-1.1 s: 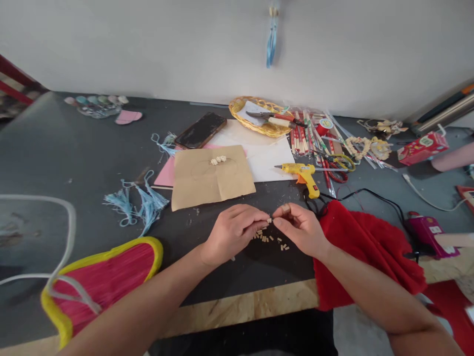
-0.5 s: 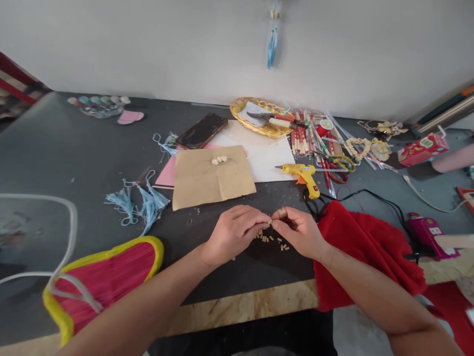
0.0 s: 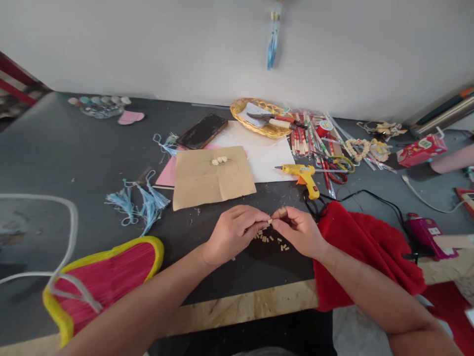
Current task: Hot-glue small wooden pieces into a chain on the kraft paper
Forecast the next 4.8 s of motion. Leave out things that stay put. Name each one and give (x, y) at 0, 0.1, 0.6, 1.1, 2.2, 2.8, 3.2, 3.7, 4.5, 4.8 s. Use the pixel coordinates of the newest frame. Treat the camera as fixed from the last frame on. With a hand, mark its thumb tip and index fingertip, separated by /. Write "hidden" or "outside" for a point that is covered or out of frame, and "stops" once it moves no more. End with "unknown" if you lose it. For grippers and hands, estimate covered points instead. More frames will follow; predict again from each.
yellow hot glue gun: (303, 174) (303, 174) (303, 174) (303, 174) (297, 194) (293, 196) (293, 195) (293, 196) (300, 176) (309, 174)
small cluster of glued wooden pieces: (270, 221) (270, 220) (271, 220) (267, 216) (246, 193) (248, 194) stops
left hand: (267, 221)/(269, 222) (267, 221)/(269, 223) (266, 221)/(269, 223) (264, 216)/(267, 217) (243, 195)/(245, 193) (245, 197)/(247, 195) stops
right hand: (272, 222)/(272, 224) (272, 221)/(272, 224) (272, 221)/(270, 225) (308, 185)/(313, 178) (304, 213)/(293, 210) (299, 214)/(291, 214) (298, 215)/(292, 214) (297, 215)/(291, 213) (303, 191)/(299, 188) (307, 185)/(309, 185)

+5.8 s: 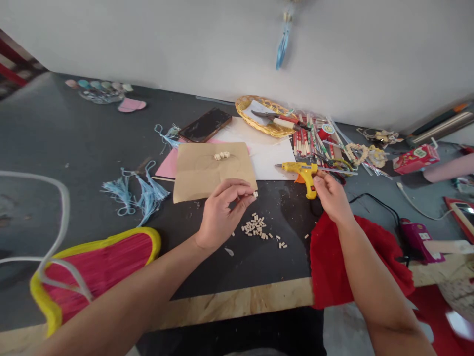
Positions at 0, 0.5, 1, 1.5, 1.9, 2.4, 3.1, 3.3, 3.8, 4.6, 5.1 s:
small cluster of glued wooden pieces: (256, 194) (259, 199) (263, 204) (264, 205) (269, 212) (271, 217) (273, 221) stops
left hand: (250, 195)/(253, 196) (254, 200)/(258, 199) (260, 206)/(263, 205) (260, 207)/(263, 205) (266, 214)/(267, 212) (266, 218)/(268, 215) (267, 223)/(273, 221) (269, 225)/(275, 223) (274, 222)/(277, 224) (275, 223)/(275, 228) (276, 222)/(274, 230)
right hand: (314, 177)/(311, 172) (278, 237)/(280, 238) (282, 214)/(282, 217) (284, 214)/(282, 216) (277, 217)/(277, 220) (277, 220)/(277, 223) (275, 226)/(271, 222) (275, 226)/(272, 224) (280, 224)/(276, 220) (277, 227)/(272, 222) (277, 227)/(273, 222)

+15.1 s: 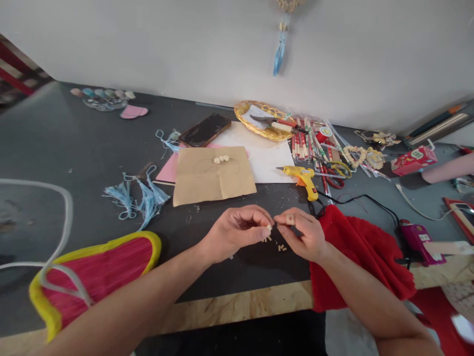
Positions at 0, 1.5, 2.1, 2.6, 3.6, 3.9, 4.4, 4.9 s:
right hand: (280, 227)/(273, 221) (278, 232)/(274, 231) (278, 232)/(272, 229) stops

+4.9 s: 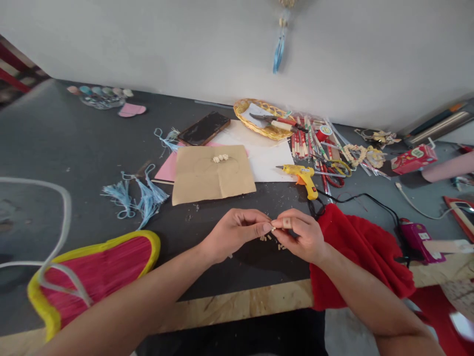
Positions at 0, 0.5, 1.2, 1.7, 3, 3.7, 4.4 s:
yellow hot glue gun: (304, 175) (304, 175) (304, 175) (304, 175) (304, 175) (303, 175) (318, 170)
small cluster of glued wooden pieces: (273, 227) (273, 226) (274, 225) (273, 224) (259, 203) stops
left hand: (275, 227)/(274, 232) (273, 225)/(275, 230) (272, 227)/(274, 232) (271, 226)/(275, 227) (260, 205)/(262, 205) (259, 207)/(261, 206) (258, 207)/(258, 204)
right hand: (276, 230)/(270, 226) (276, 228)/(272, 221) (276, 227)/(271, 224) (276, 226)/(272, 224) (287, 210)/(282, 208) (305, 188)/(310, 177) (313, 193)/(315, 180)

